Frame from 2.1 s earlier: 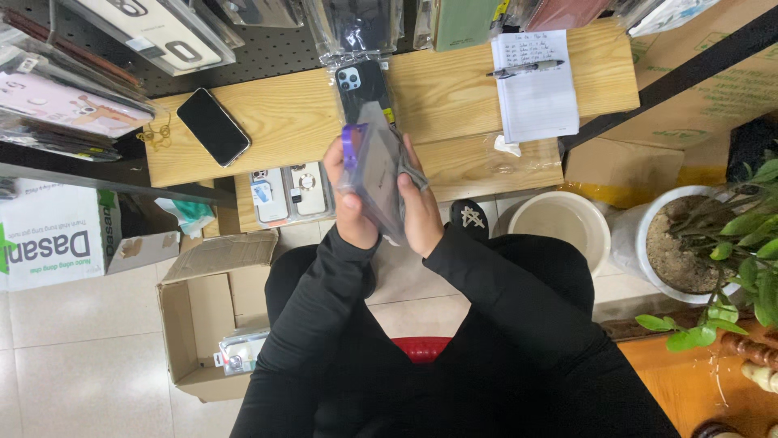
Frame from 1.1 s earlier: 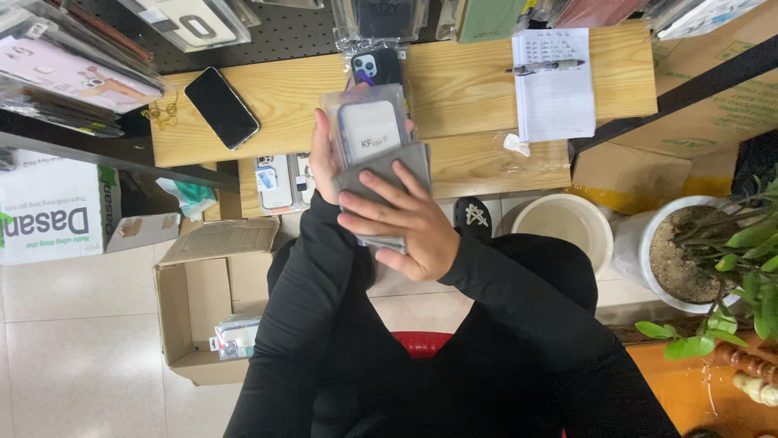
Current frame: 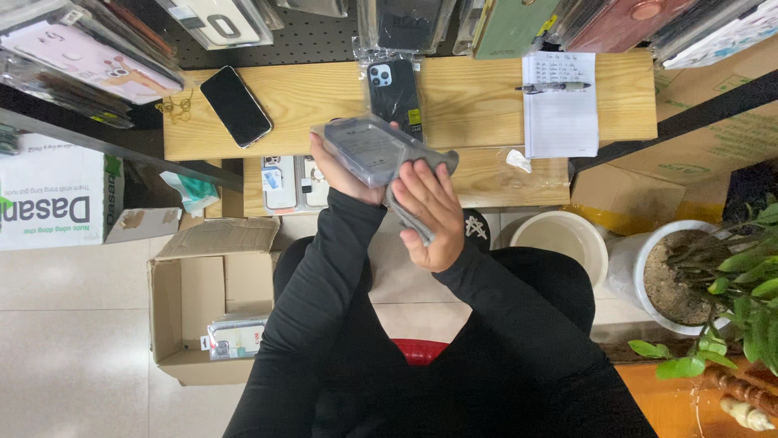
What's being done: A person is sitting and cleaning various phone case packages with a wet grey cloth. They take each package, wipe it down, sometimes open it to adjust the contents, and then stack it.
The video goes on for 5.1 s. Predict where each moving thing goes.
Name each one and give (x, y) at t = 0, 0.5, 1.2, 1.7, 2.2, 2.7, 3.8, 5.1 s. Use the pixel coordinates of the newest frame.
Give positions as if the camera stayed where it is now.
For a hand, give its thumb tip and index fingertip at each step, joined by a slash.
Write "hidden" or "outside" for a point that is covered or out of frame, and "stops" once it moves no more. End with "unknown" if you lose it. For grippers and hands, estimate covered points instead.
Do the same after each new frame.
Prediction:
dark blue phone case package with purple loop: (365, 150) (284, 181) (336, 166) (389, 137) (371, 163) (388, 143) (495, 159) (382, 138)
grey cleaning cloth: (419, 185) (456, 178) (450, 197) (458, 197) (454, 201) (503, 130) (436, 162) (461, 256)
left hand: (313, 135)/(353, 130) (295, 117)/(379, 90) (338, 137)/(371, 91) (358, 130)/(361, 102) (365, 130)/(427, 112) (366, 133)/(402, 109) (398, 148)/(428, 146) (373, 110)/(351, 95)
right hand: (405, 244)/(394, 188) (511, 147)/(498, 149) (452, 164)/(443, 160) (453, 172)/(451, 168) (445, 179)/(446, 182) (567, 118)/(531, 98) (398, 220)/(387, 169) (484, 233)/(478, 227)

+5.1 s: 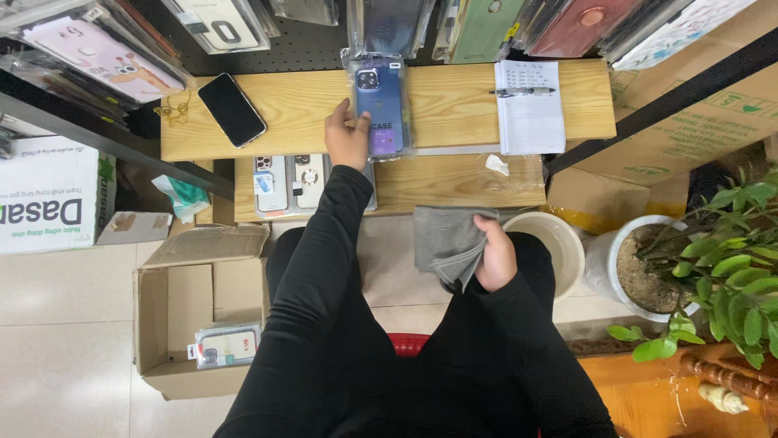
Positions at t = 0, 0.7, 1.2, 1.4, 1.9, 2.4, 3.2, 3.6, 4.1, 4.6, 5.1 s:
grey cleaning cloth: (449, 243) (438, 249) (424, 254) (434, 248) (448, 269) (448, 313) (492, 249) (497, 203) (488, 175) (473, 188) (470, 189)
light blue IRIS phone case package: (365, 171) (365, 171) (365, 171) (365, 171) (365, 171) (364, 183) (464, 317) (474, 319) (468, 221) (473, 185) (475, 172)
left hand: (366, 111)/(346, 98) (409, 160)/(406, 159) (417, 227)/(410, 232) (415, 222)/(406, 213) (385, 183)/(384, 194) (369, 182)/(365, 188) (440, 296)/(429, 276) (435, 311)/(422, 265) (426, 209)/(438, 170) (439, 235)/(438, 166) (437, 246)/(445, 175)
right hand: (469, 219)/(463, 217) (465, 228)/(449, 225) (428, 246)/(436, 265) (455, 242)/(452, 249) (473, 268)/(462, 268) (473, 304)/(457, 304) (492, 248)/(484, 266) (489, 213)/(480, 224) (470, 191)/(473, 184) (459, 209)/(475, 196) (460, 206)/(474, 182)

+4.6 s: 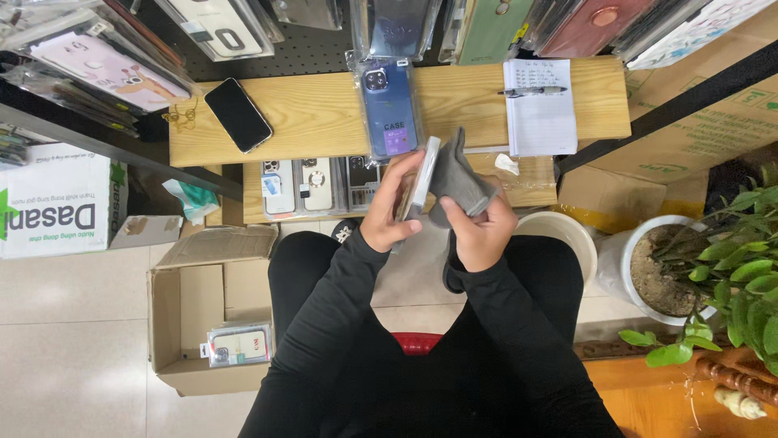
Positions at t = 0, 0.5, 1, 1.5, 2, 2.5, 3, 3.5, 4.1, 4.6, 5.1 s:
grey cleaning cloth: (459, 180) (453, 182) (427, 176) (416, 188) (427, 171) (399, 225) (460, 212) (411, 172) (403, 222) (448, 252) (420, 185)
light blue IRIS phone case package: (419, 183) (412, 153) (385, 143) (390, 158) (389, 161) (345, 133) (301, 138) (348, 152) hidden hidden (368, 175)
left hand: (422, 232)/(420, 158) (419, 244)/(428, 167) (398, 217)/(418, 163) (401, 210)/(413, 174) (398, 210)/(411, 174) (341, 169)/(411, 160) (318, 149)/(375, 137) (382, 169)/(406, 160) (346, 158)/(404, 146) (327, 146)/(387, 135) (387, 168)/(413, 164)
right hand: (445, 203)/(462, 188) (443, 201)/(458, 174) (398, 242)/(404, 202) (402, 245)/(413, 190) (398, 227)/(406, 176) (385, 279)/(360, 243) (491, 215)/(482, 213) (400, 200)/(379, 165) (389, 263)/(377, 221) (454, 259)/(464, 242) (391, 235)/(379, 189)

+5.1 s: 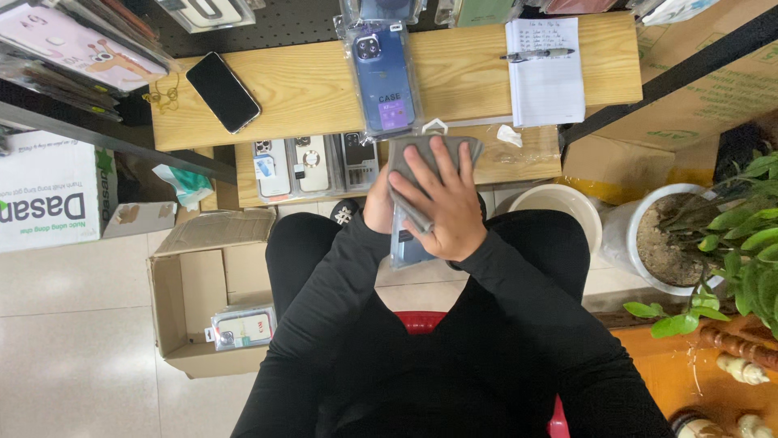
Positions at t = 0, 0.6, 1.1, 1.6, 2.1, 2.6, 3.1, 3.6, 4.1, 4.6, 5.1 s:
grey cleaning cloth: (432, 174) (397, 247) (470, 202) (478, 171) (420, 240) (491, 182) (432, 228) (451, 234) (460, 157) (418, 192) (412, 243)
light blue IRIS phone case package: (416, 204) (381, 162) (363, 149) (429, 221) (394, 182) (408, 197) (393, 180) (374, 144) (431, 178) (411, 165) (380, 161)
left hand: (395, 155)/(422, 151) (324, 140)/(389, 117) (311, 123)/(341, 108) (408, 162)/(429, 160) (361, 145)/(385, 143) (382, 149)/(402, 149) (362, 143)/(386, 143) (318, 137)/(372, 107) (442, 184)/(428, 140) (398, 170)/(403, 132) (368, 144)/(360, 127)
right hand: (401, 227)/(388, 179) (393, 296)/(365, 265) (510, 186)/(499, 174) (481, 230)/(477, 168) (436, 306)/(406, 256) (515, 197)/(534, 179) (452, 274)/(416, 223) (471, 247)/(430, 216) (470, 211)/(452, 152) (416, 232)/(405, 188) (411, 273)/(396, 241)

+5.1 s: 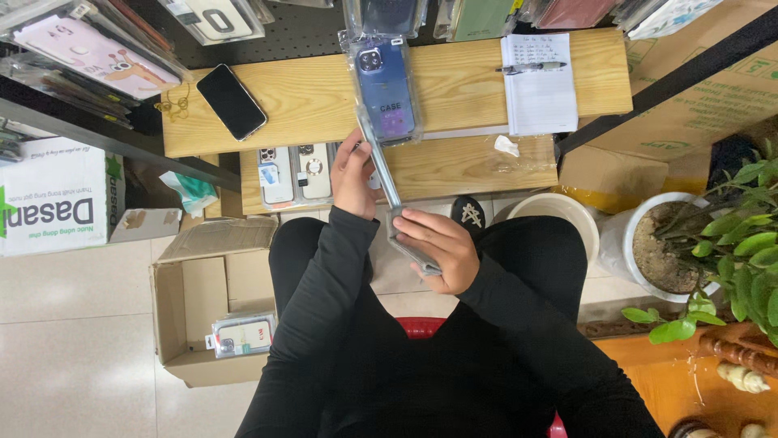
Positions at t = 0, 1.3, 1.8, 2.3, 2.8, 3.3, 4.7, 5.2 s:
grey cleaning cloth: (411, 243) (383, 168) (458, 151) (416, 126) (379, 192) (437, 175) (411, 160) (436, 172)
light blue IRIS phone case package: (381, 168) (365, 123) (365, 140) (408, 166) (349, 118) (349, 135) (353, 149) (364, 135)
left hand: (369, 151)/(361, 135) (350, 93)/(348, 83) (346, 104)/(362, 110) (377, 123)/(411, 123) (295, 105)/(357, 79) (293, 121)/(337, 105) (304, 146)/(340, 131) (307, 128)/(350, 93)
right hand: (409, 272)/(395, 242) (391, 209)/(373, 182) (480, 114)/(470, 120) (395, 182)/(379, 134) (370, 247)/(344, 212) (454, 210)/(423, 166) (409, 186)/(402, 152) (444, 144)/(430, 143)

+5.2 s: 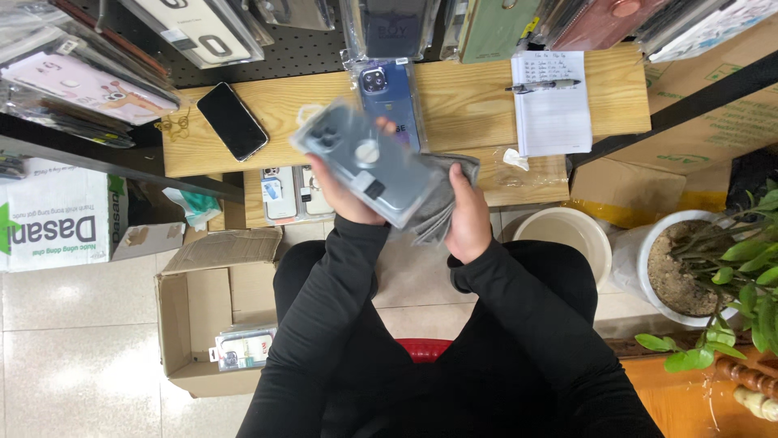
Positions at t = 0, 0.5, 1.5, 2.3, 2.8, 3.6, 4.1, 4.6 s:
grey cleaning cloth: (442, 197) (399, 208) (451, 168) (433, 196) (412, 197) (490, 150) (393, 221) (449, 153)
light blue IRIS phone case package: (367, 162) (368, 162) (382, 166) (371, 160) (408, 178) (418, 194) (392, 171) (429, 214)
left hand: (307, 157)/(353, 118) (352, 134)/(363, 121) (336, 146)/(385, 121) (325, 171)/(360, 127) (376, 162)/(407, 164) (377, 160)/(426, 141) (341, 154)/(393, 139) (396, 166)/(447, 174)
right hand: (451, 169)/(436, 166) (392, 239)/(386, 210) (436, 192)/(432, 158) (445, 186)/(431, 185) (387, 246)/(371, 209) (495, 167)/(485, 145) (370, 268)/(353, 232) (421, 198)/(417, 151)

